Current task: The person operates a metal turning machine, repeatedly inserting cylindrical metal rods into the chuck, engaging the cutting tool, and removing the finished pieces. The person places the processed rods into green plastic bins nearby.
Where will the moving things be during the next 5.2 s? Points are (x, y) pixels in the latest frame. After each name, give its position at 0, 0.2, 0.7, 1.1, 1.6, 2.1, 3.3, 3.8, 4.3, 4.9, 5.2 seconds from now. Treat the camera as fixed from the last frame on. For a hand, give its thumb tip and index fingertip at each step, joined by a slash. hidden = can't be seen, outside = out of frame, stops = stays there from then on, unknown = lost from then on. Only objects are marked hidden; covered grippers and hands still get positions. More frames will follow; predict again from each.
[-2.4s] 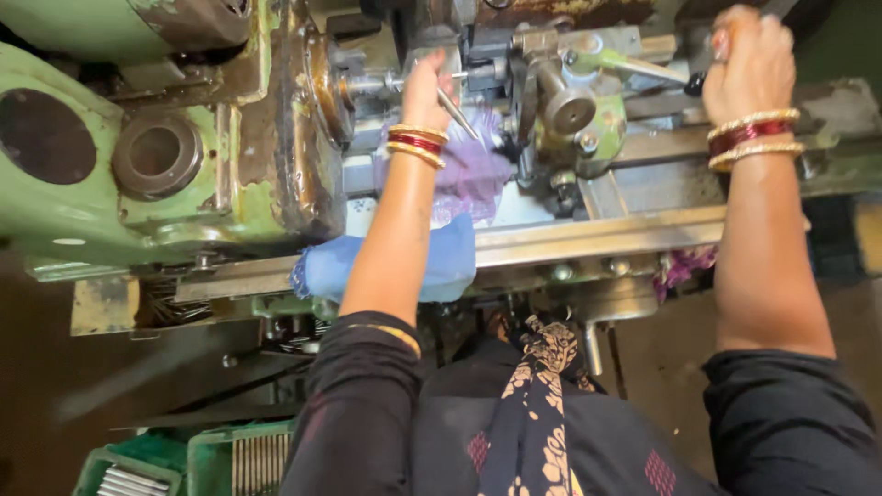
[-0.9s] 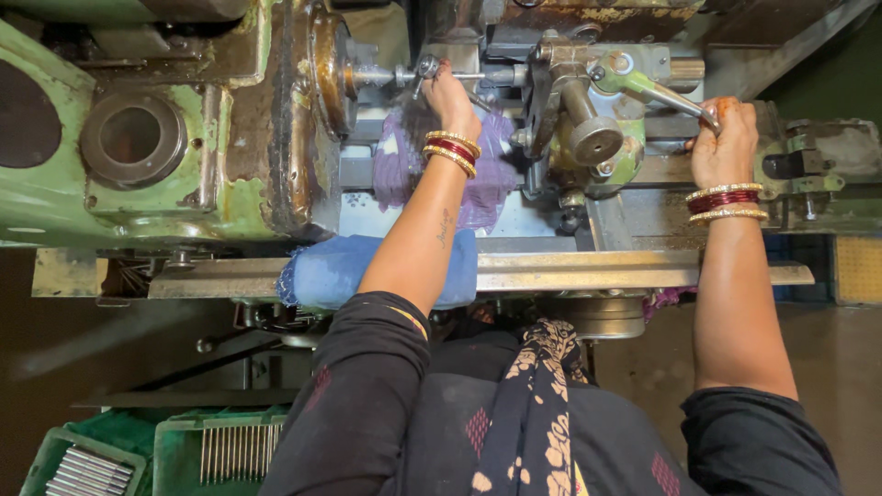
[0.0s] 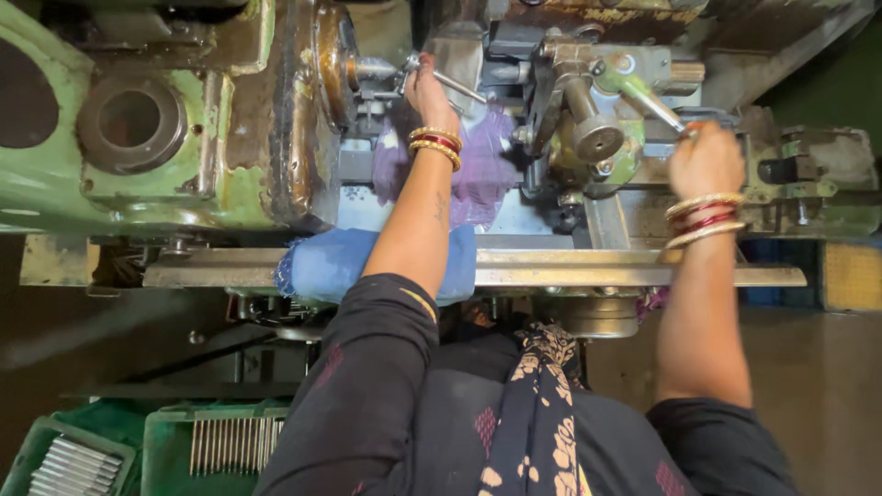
tailstock lever with black knob: (650, 102) (657, 96) (657, 97) (658, 96) (656, 87) (678, 79) hidden hidden hidden hidden hidden
steel rod: (397, 95) (394, 103) (393, 99) (397, 98) (392, 83) (451, 77) hidden (327, 424) (344, 446) (337, 426) hidden
steel rod: (452, 84) (450, 107) (450, 96) (451, 86) (448, 60) (444, 56) hidden hidden hidden hidden hidden
metal drive collar with pin: hidden hidden hidden hidden hidden hidden hidden (311, 369) (339, 410) (335, 361) (412, 355)
metal drive collar with pin: (412, 65) (411, 76) (408, 74) (407, 72) (403, 56) (394, 58) hidden hidden hidden hidden hidden
left hand: (424, 61)/(431, 67) (424, 69)/(429, 71) (419, 67)/(426, 66) (413, 68)/(421, 64) (413, 48)/(421, 49) (419, 43)/(425, 45) (285, 383)/(255, 384) (342, 392)/(315, 382) (359, 404)/(342, 398) (335, 384)/(331, 368) (245, 440)/(236, 432)
right hand: (688, 137)/(695, 130) (705, 115)/(703, 114) (707, 115)/(699, 115) (706, 109)/(699, 107) (698, 119)/(695, 116) (863, 166)/(881, 132) (436, 358)/(432, 353) (344, 354)/(342, 362) (361, 406)/(366, 422) (364, 358)/(361, 353) (438, 351)/(434, 354)

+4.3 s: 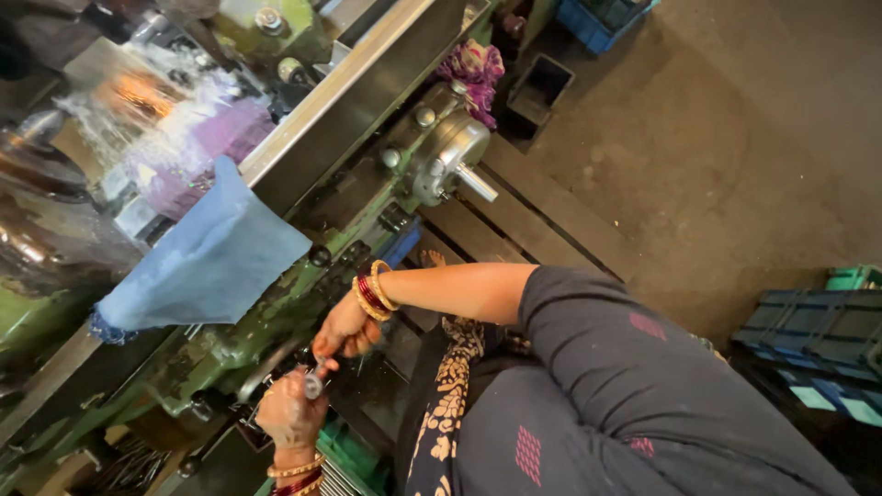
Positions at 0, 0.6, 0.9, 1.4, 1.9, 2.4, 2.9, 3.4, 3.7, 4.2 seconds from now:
steel rod: hidden hidden hidden hidden hidden hidden hidden (292, 369) (291, 386) (216, 443)
metal drive collar with pin: (313, 383) (266, 348) (318, 282) (312, 271) (311, 268) (314, 284) (304, 293) (273, 323) (260, 344) (279, 399)
left hand: (312, 359)/(294, 366) (296, 370)/(288, 364) (281, 482)/(267, 482) (283, 488)/(273, 487) outside outside outside (282, 342)/(260, 314) (262, 351)/(248, 341) (265, 384)/(252, 410)
right hand: (312, 357)/(327, 366) (282, 321)/(279, 322) (338, 269)/(341, 275) (338, 256)/(341, 264) (330, 255)/(336, 264) (334, 266)/(342, 276) (322, 276)/(334, 287) (300, 309)/(303, 326) (280, 305)/(290, 322) (291, 362)/(326, 372)

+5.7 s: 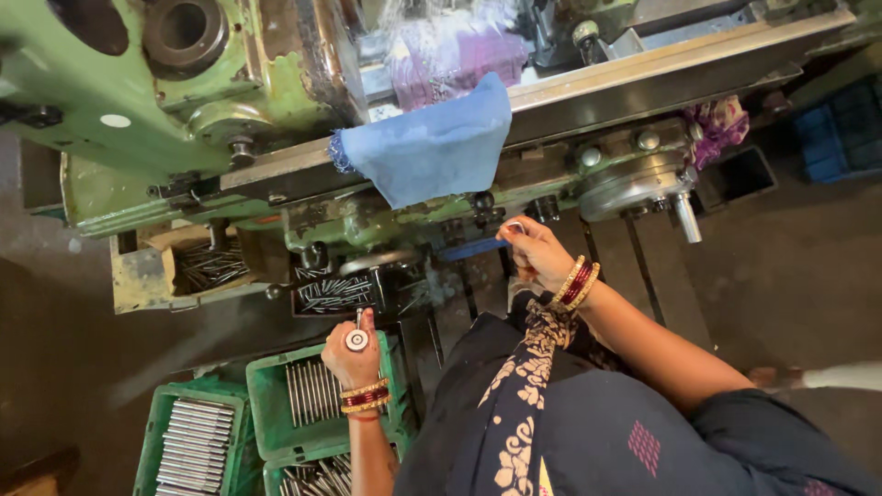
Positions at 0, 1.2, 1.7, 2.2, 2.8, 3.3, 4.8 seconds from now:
steel rod: hidden hidden outside outside outside outside (452, 5)
steel rod: (357, 340) (455, 127) (479, 14) outside outside outside outside
metal drive collar with pin: (357, 339) (459, 119) outside outside outside outside outside
left hand: (368, 309)/(358, 341) (504, 59)/(459, 84) outside outside outside outside outside
right hand: (507, 232)/(505, 238) outside outside outside outside outside outside

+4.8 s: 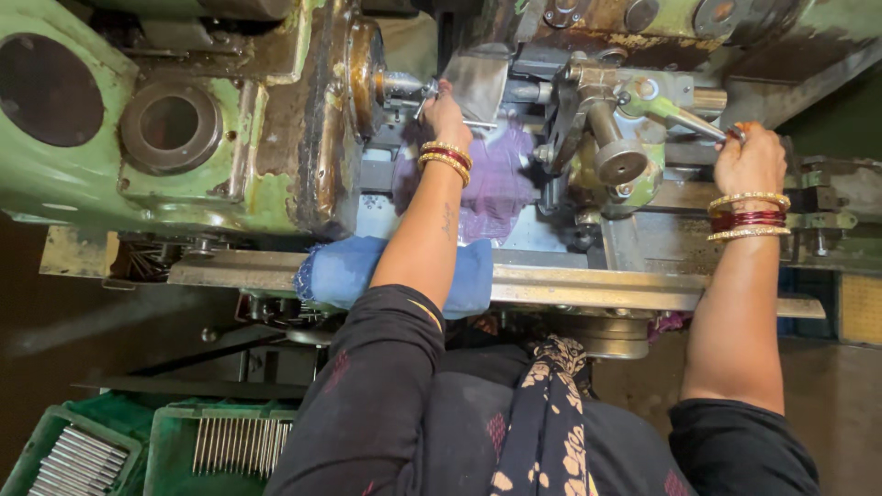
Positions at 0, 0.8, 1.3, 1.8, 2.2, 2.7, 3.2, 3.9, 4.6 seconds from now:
steel rod: (462, 123) (482, 81) (478, 88) (502, 134) (398, 213) (176, 380) (303, 432) (211, 438) (247, 421)
steel rod: (438, 92) (469, 75) (465, 82) (463, 77) (463, 77) hidden hidden hidden hidden
metal drive collar with pin: hidden hidden hidden hidden hidden (164, 349) (321, 400) (237, 406) (409, 349)
left hand: (442, 76)/(448, 85) (442, 67)/(446, 66) (435, 74)/(447, 71) (493, 97)/(492, 102) (516, 150)/(507, 137) (186, 335)/(182, 329) (339, 393)/(321, 380) (275, 394)/(253, 376) (274, 392)/(239, 386)
right hand: (734, 140)/(735, 138) (723, 151)/(724, 147) (732, 157)/(729, 152) unknown

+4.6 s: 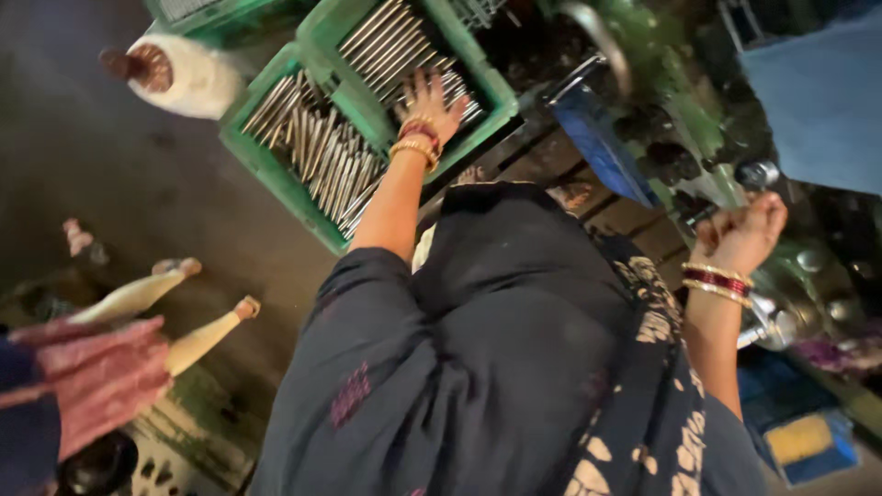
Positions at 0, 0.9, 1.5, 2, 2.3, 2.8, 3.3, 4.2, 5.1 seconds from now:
steel rod: hidden hidden hidden outside (649, 157) (613, 183) (613, 150) (531, 128) (464, 122)
steel rod: hidden hidden hidden outside (718, 186) (674, 216) (687, 191) (607, 174) (517, 153)
metal drive collar with pin: (755, 175) (728, 134) (734, 183) (729, 199) (723, 171) (751, 177) (699, 207) (608, 173) (518, 151)
left hand: (463, 99)/(432, 61) (313, 163)/(292, 154) (398, 13)/(410, 17) outside (762, 186)/(786, 160) (734, 185)/(749, 164) (694, 228)/(722, 231) (650, 170)/(611, 173) (560, 139)/(514, 153)
right hand: (780, 196)/(767, 198) (741, 153)/(724, 163) (747, 200)/(732, 206) (749, 219)/(732, 223) (745, 202)/(725, 207) (769, 209)/(778, 207) (718, 215)/(696, 233) (739, 244)/(721, 243) (755, 266)/(736, 262)

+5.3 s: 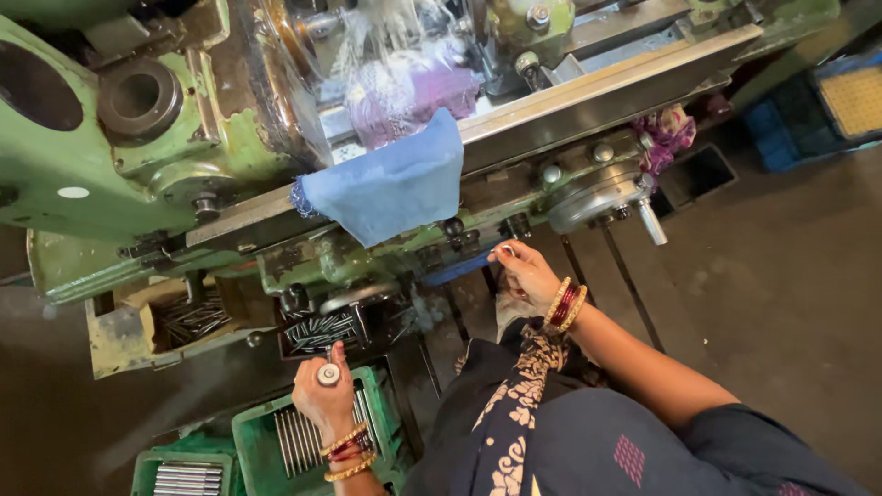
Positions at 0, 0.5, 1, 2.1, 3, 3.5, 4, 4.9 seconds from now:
steel rod: (328, 373) (332, 336) (343, 51) (422, 34) (421, 30) (425, 31) (416, 25) (396, 24)
metal drive collar with pin: (328, 372) (332, 335) (343, 49) (382, 17) (382, 12) (385, 14) (376, 16) (360, 34)
left hand: (340, 344)/(332, 377) (345, 304)/(334, 333) (391, 27)/(371, 56) (395, 2)/(398, 8) (395, 1)/(400, 1) (397, 2)/(402, 4) (389, 8)/(397, 14) (365, 26)/(373, 25)
right hand: (500, 250)/(495, 261) (465, 244)/(461, 254) outside outside outside outside outside outside

